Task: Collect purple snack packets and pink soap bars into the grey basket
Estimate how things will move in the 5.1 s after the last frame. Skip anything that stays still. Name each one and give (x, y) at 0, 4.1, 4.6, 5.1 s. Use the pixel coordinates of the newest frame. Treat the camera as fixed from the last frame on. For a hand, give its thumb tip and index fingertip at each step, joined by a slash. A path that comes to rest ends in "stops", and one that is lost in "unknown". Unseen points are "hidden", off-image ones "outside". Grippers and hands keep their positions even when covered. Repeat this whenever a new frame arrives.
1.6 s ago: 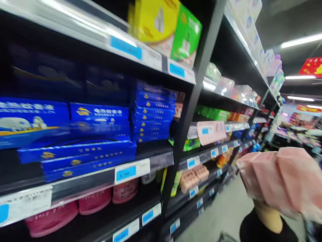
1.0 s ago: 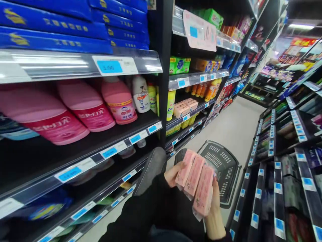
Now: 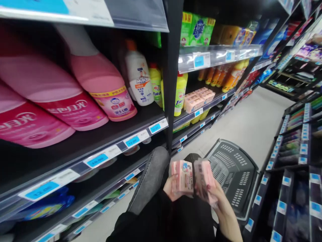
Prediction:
pink soap bar: (205, 180) hidden hidden (210, 164)
pink soap bar: (175, 178) hidden hidden (178, 167)

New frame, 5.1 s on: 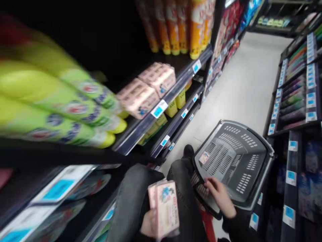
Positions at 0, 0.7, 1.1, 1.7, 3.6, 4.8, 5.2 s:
pink soap bar: (167, 208) (174, 226) outside outside hidden hidden (211, 164)
pink soap bar: (153, 200) (156, 215) (166, 217) (166, 214) hidden hidden hidden
left hand: (160, 204)/(171, 202) (158, 220)/(168, 202) (168, 222)/(175, 215) (168, 218)/(176, 212) unknown
right hand: (205, 181)/(203, 182) outside/(172, 215) outside outside unknown

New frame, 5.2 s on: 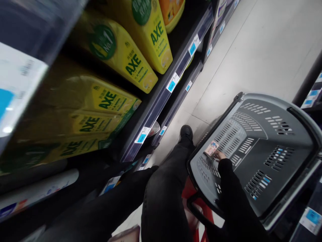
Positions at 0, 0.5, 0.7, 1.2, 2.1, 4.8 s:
pink soap bar: (212, 149) (209, 157) stops
pink soap bar: hidden hidden outside outside outside (212, 147)
right hand: (215, 148)/(215, 150) (204, 204)/(200, 200) outside outside outside (205, 161)/(210, 152)

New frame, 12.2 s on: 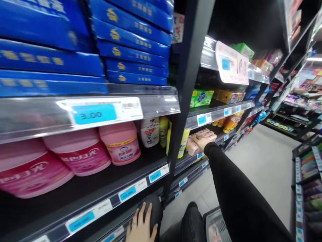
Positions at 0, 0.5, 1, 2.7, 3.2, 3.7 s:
pink soap bar: (197, 143) (203, 168) (216, 225) (235, 241) outside (234, 241)
pink soap bar: (196, 152) (201, 171) (210, 203) (160, 214) stops
left hand: (150, 223)/(150, 204) (149, 226)/(150, 205) (183, 229)/(191, 209) (156, 205)/(170, 206) (158, 205)/(170, 211) (158, 204)/(170, 208)

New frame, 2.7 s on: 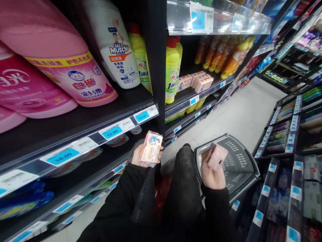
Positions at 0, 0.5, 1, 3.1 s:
pink soap bar: (217, 157) (219, 158) (217, 157) (211, 172)
right hand: (214, 152)/(215, 145) (224, 154)/(219, 148) (225, 153)/(218, 147) (209, 173)/(210, 176)

